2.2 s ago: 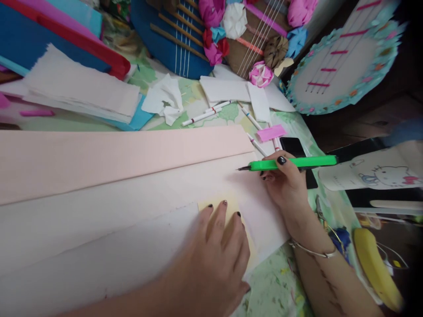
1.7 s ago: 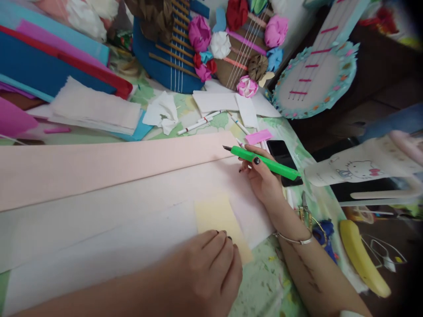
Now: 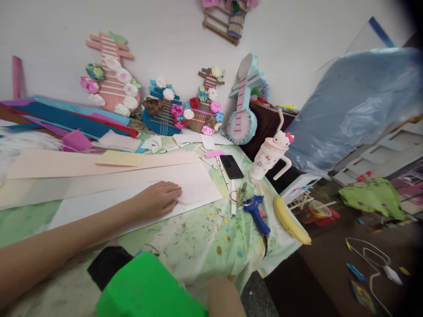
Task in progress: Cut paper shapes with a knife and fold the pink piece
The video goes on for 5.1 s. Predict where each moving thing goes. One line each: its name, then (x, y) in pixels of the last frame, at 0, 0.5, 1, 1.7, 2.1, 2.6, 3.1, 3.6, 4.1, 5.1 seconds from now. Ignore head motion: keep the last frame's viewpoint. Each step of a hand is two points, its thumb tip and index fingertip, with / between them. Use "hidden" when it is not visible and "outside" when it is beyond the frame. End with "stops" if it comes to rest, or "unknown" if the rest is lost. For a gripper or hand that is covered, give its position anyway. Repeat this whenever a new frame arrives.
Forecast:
green utility knife: hidden (241, 229) (211, 194) (210, 196) (210, 194) (211, 192) (213, 191) (216, 192) (216, 192) (209, 199)
left hand: (176, 199)/(182, 195) (181, 192)/(190, 192) (186, 194)/(190, 195) (185, 193)/(190, 194) (186, 195)/(187, 197) (186, 194)/(187, 196) (185, 193)/(188, 193) (184, 191)/(188, 192) (184, 191)/(187, 193) (185, 200)/(190, 202)

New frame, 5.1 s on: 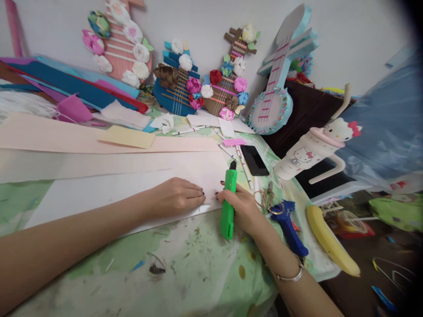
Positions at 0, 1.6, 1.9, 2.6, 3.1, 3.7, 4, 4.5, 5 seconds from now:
green utility knife: (229, 202) (222, 196) (223, 197) (220, 178) (217, 184) (213, 182) stops
small pale pink paper piece: (208, 194) (204, 188) (203, 191) (192, 188) (193, 189) (192, 188) (190, 187) stops
left hand: (201, 202)/(205, 203) (196, 189)/(201, 189) unknown
right hand: (226, 199)/(218, 204) (218, 192)/(212, 194) (222, 194)/(214, 195) (220, 188)/(213, 173) (217, 191)/(206, 177) (213, 191)/(206, 174) stops

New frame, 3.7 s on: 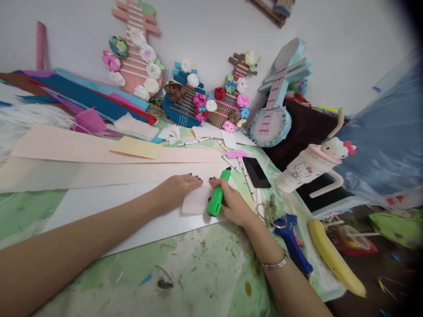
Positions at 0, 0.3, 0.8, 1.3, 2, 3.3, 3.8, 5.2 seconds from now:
green utility knife: (219, 194) (219, 193) (219, 193) (219, 193) (219, 193) (222, 192) (223, 193) (235, 184)
small pale pink paper piece: (198, 199) (195, 198) (194, 196) (195, 195) (198, 169) (195, 159) (194, 159) (193, 169)
left hand: (191, 186)/(203, 186) (192, 185)/(201, 190) (189, 186)/(201, 187) (189, 189)/(201, 187) (192, 171)/(199, 170) (194, 159)/(200, 157) (195, 159)/(200, 156) (194, 156)/(195, 154)
right hand: (218, 203)/(212, 186) (218, 202)/(211, 186) (219, 203)/(211, 186) (219, 203)/(212, 186) (219, 202)/(212, 187) (221, 203)/(214, 187) (219, 202)/(217, 187) (237, 181)/(234, 170)

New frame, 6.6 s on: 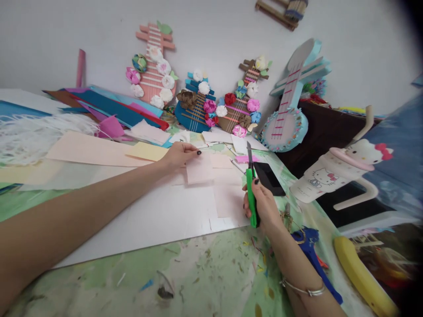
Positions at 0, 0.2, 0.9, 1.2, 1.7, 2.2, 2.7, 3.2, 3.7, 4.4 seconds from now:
green utility knife: (252, 194) (247, 193) (250, 190) (244, 189) (243, 192) (246, 185) (255, 184) (244, 185) (242, 185) (237, 179)
small pale pink paper piece: (200, 168) (201, 166) (202, 170) (203, 173) (203, 174) stops
left hand: (204, 154)/(201, 154) (205, 151)/(202, 151) (202, 157)/(205, 156) (203, 188)/(213, 193) (197, 179)/(207, 182) (193, 180)/(208, 184) (192, 180)/(209, 183) (195, 176)/(206, 179) (193, 174)/(207, 175) (199, 177)/(209, 177)
right hand: (251, 179)/(246, 189) (231, 198)/(238, 188) (245, 199)/(248, 188) (242, 198)/(243, 187) (241, 201)/(240, 190) (246, 196)/(246, 184) (262, 197)/(256, 185) (253, 193)/(246, 184) (250, 192)/(241, 182) (246, 184)/(234, 176)

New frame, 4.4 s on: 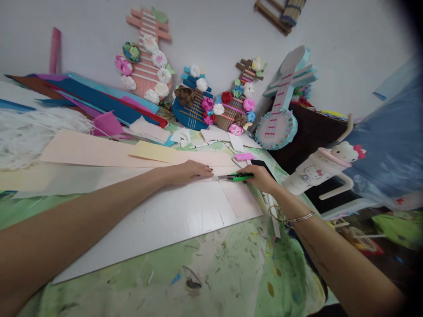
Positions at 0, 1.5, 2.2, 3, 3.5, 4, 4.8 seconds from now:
right hand: (247, 181)/(236, 174) (245, 186)/(233, 178) (245, 187)/(234, 178) (246, 188)/(235, 180) (238, 183)/(227, 176) (240, 181)/(228, 175) (243, 186)/(230, 178)

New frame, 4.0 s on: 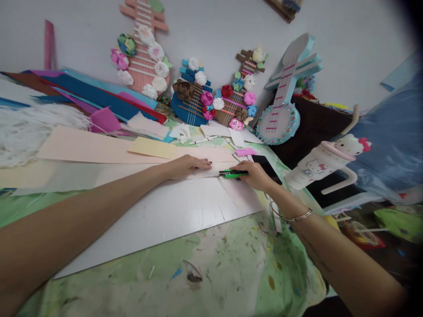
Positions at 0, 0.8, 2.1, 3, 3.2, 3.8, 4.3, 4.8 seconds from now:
left hand: (203, 168)/(212, 169) (198, 169)/(212, 170) (197, 158)/(199, 150) (193, 158)/(197, 161) (192, 154)/(197, 156) (199, 160)/(208, 165) (202, 168)/(211, 174) (204, 168)/(211, 173)
right hand: (241, 177)/(229, 170) (244, 181)/(231, 173) (242, 179)/(228, 172) (238, 179)/(225, 171) (238, 178)/(226, 171) (237, 179)/(226, 172) (239, 182)/(226, 175) (241, 186)/(228, 177)

